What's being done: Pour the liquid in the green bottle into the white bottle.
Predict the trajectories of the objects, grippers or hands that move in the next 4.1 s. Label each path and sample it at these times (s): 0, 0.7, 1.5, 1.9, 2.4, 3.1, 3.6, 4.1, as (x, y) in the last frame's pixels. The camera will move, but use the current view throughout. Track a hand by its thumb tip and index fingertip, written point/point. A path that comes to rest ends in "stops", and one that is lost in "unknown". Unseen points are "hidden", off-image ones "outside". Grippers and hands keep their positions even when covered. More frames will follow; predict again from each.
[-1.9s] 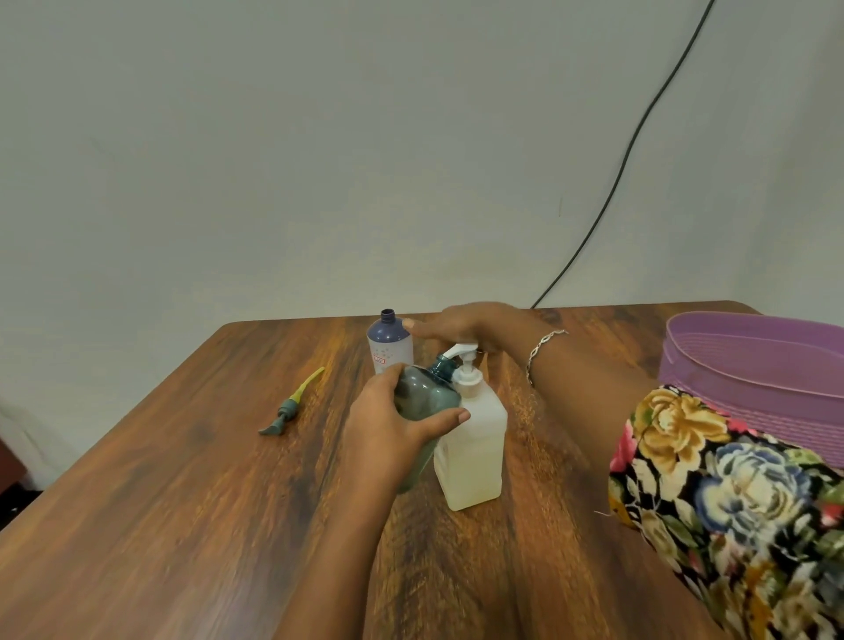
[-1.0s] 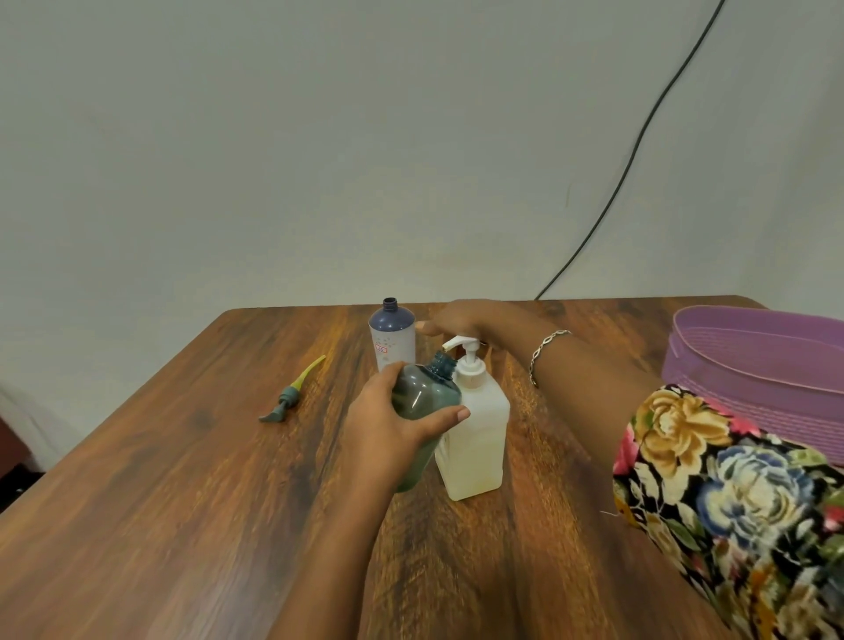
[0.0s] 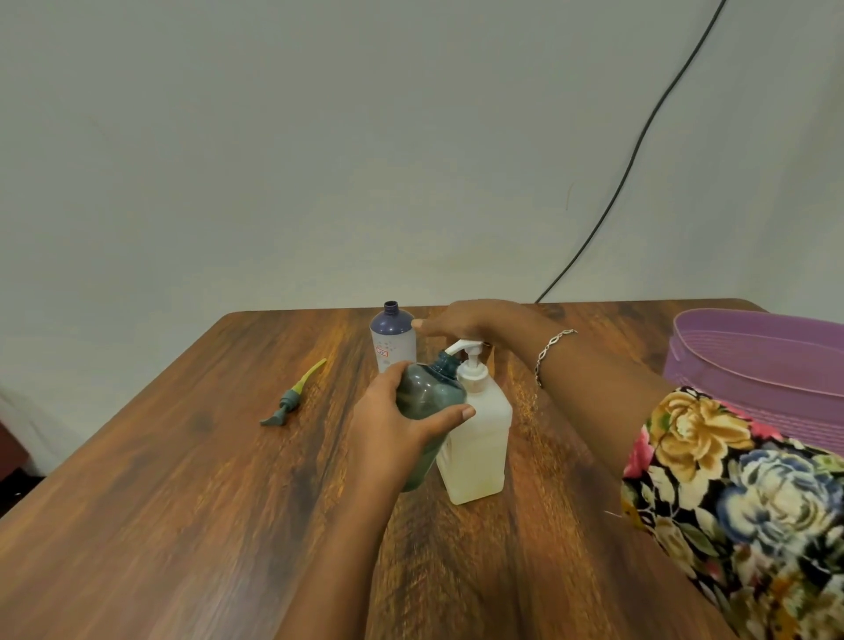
right hand: (412, 319)/(441, 336) (409, 313)/(434, 331) (420, 313)/(443, 344) (422, 310)/(446, 345) (423, 317)/(449, 338) (416, 324)/(441, 348) (434, 341)/(447, 355) (426, 348)/(440, 357)

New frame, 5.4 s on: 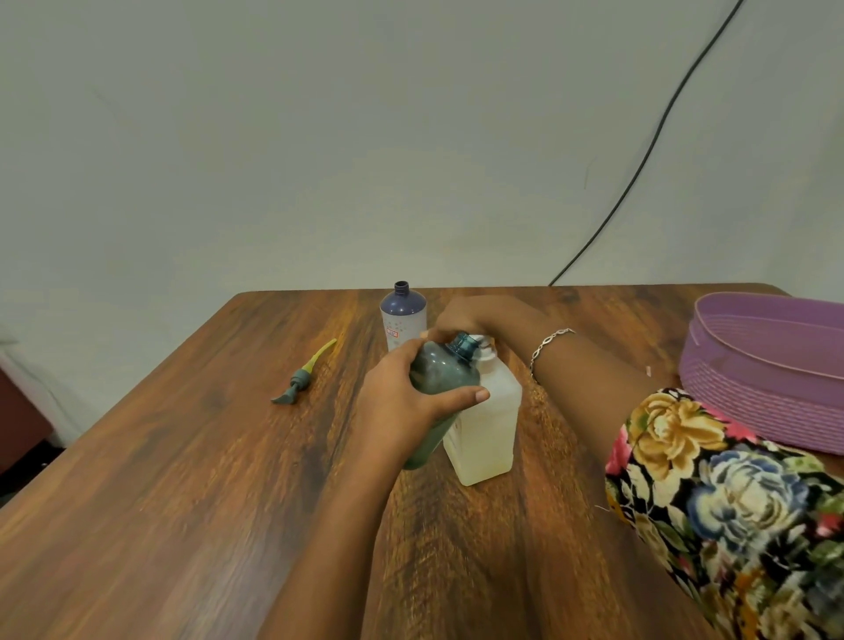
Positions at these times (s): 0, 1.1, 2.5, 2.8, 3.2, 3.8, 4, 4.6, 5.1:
right hand: (428, 336)/(445, 349) (419, 310)/(443, 326) (421, 307)/(441, 329) (421, 293)/(437, 322) (437, 317)/(452, 326) (451, 309)/(456, 307) (435, 300)/(443, 299) (437, 310)/(443, 304) (446, 299)/(443, 300)

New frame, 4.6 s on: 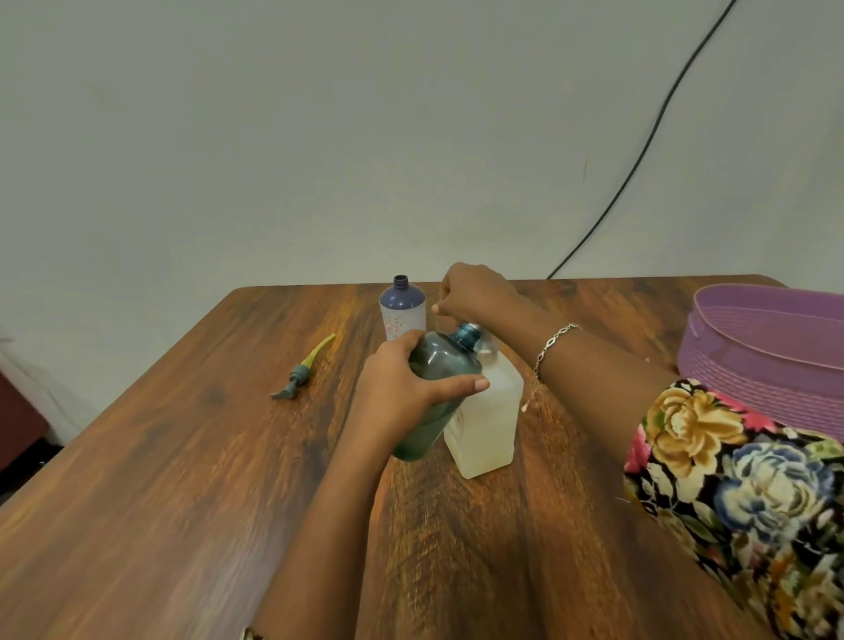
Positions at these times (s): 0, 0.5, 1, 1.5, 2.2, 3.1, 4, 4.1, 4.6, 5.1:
left hand: (486, 372)/(437, 324) (489, 372)/(438, 322) (485, 372)/(435, 323) (491, 370)/(436, 323) (487, 365)/(435, 313) (491, 368)/(437, 318) (485, 373)/(437, 327) (492, 370)/(435, 322) (503, 383)/(448, 334) (487, 373)/(438, 325)
right hand: (440, 303)/(446, 298) (449, 293)/(446, 293) (458, 282)/(448, 280) (452, 276)/(444, 286) (436, 301)/(450, 317) (425, 317)/(442, 336) (422, 309)/(440, 324) (411, 294)/(431, 327) (427, 328)/(442, 340) (416, 308)/(434, 334)

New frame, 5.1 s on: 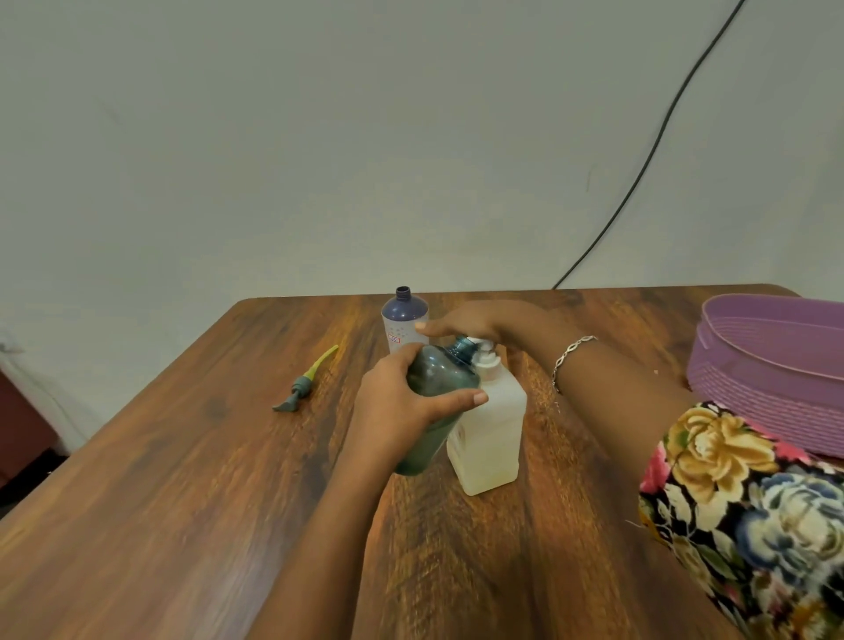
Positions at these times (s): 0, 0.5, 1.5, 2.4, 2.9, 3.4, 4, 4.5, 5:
green translucent bottle: (433, 404) (430, 406) (433, 412) (435, 406) (438, 407) (429, 408) (429, 403) (417, 427) (430, 404)
left hand: (483, 389)/(435, 340) (480, 392)/(432, 338) (484, 391)/(432, 341) (484, 389)/(429, 333) (488, 394)/(432, 338) (483, 399)/(430, 344) (483, 393)/(434, 340) (461, 410)/(407, 354) (476, 390)/(427, 334)
right hand: (413, 323)/(433, 349) (408, 327)/(429, 359) (427, 319)/(450, 338) (416, 315)/(440, 339) (422, 306)/(446, 338) (418, 313)/(440, 342) (417, 316)/(446, 334) (422, 295)/(450, 337) (408, 308)/(433, 335)

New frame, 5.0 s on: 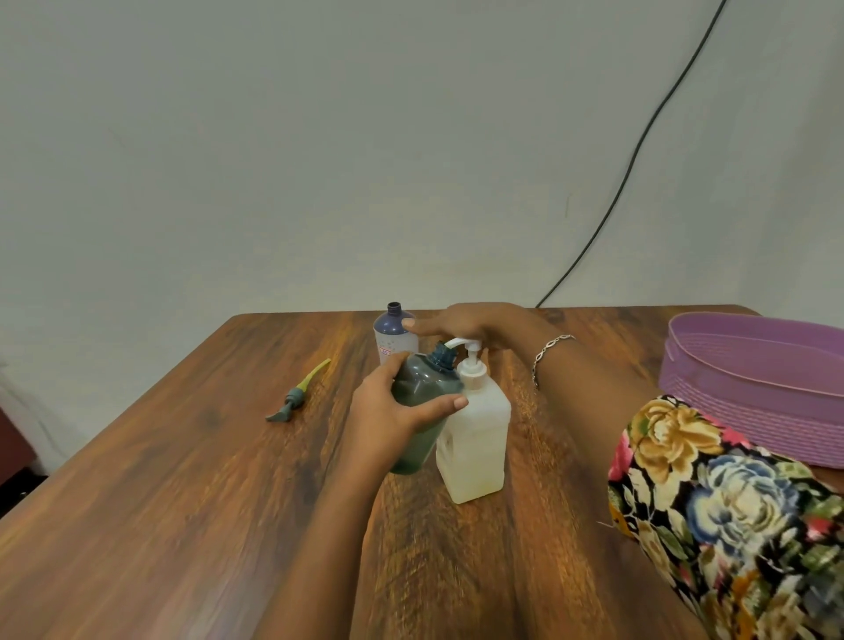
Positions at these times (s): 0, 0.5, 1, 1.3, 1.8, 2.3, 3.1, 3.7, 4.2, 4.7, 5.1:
green translucent bottle: (421, 408) (425, 413) (426, 418) (428, 415) (429, 414) (431, 415) (425, 418) (430, 416) (434, 418) (438, 422) (444, 431)
white pump bottle: (473, 430) (474, 433) (476, 435) (473, 431) (477, 432) (479, 432) (476, 434) (478, 435) (480, 435) (481, 437) (487, 444)
left hand: (462, 393)/(418, 344) (469, 399)/(427, 347) (470, 405)/(425, 352) (474, 400)/(427, 349) (475, 400)/(427, 348) (483, 402)/(431, 352) (474, 406)/(429, 352) (476, 406)/(436, 353) (488, 407)/(442, 357) (490, 398)/(440, 357) (491, 402)/(439, 365)
right hand: (400, 320)/(423, 346) (415, 319)/(438, 340) (408, 341)/(429, 355) (404, 343)/(423, 359) (400, 328)/(421, 358) (408, 315)/(424, 359) (402, 332)/(433, 368) (399, 328)/(429, 370) (415, 313)/(436, 344) (416, 312)/(446, 352) (417, 319)/(446, 361)

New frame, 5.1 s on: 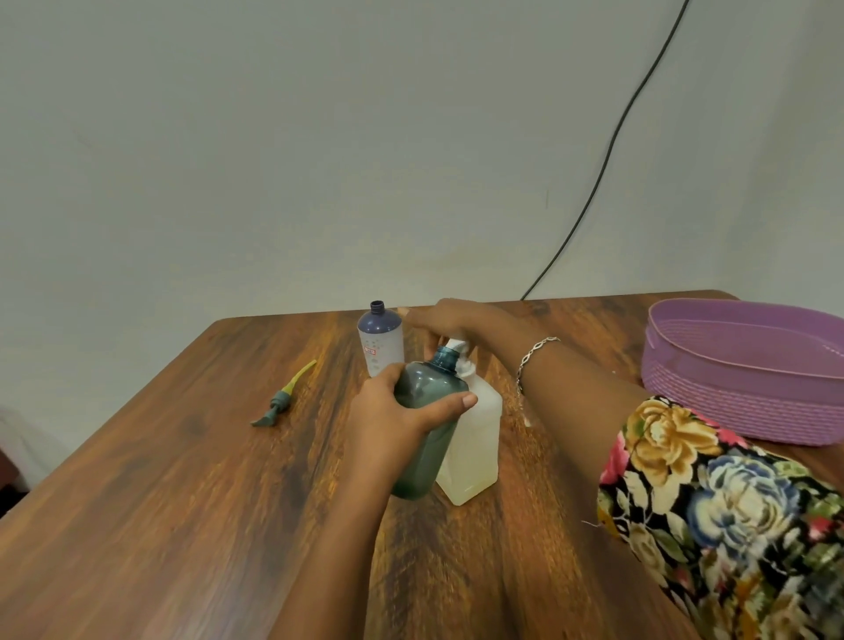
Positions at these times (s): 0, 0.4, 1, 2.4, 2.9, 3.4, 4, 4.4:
green translucent bottle: (423, 422) (419, 414) (416, 416) (408, 411) stops
left hand: (469, 391)/(418, 356) (465, 387)/(420, 356) (461, 389)/(412, 348) (460, 394)/(410, 348) (462, 390)/(411, 341) stops
right hand: (395, 310)/(426, 352) (394, 309)/(421, 342) (398, 315)/(429, 340) (428, 318)/(428, 322) (405, 305)/(424, 314) (398, 297)/(423, 319) (417, 298)/(434, 309) (408, 301)/(426, 311)

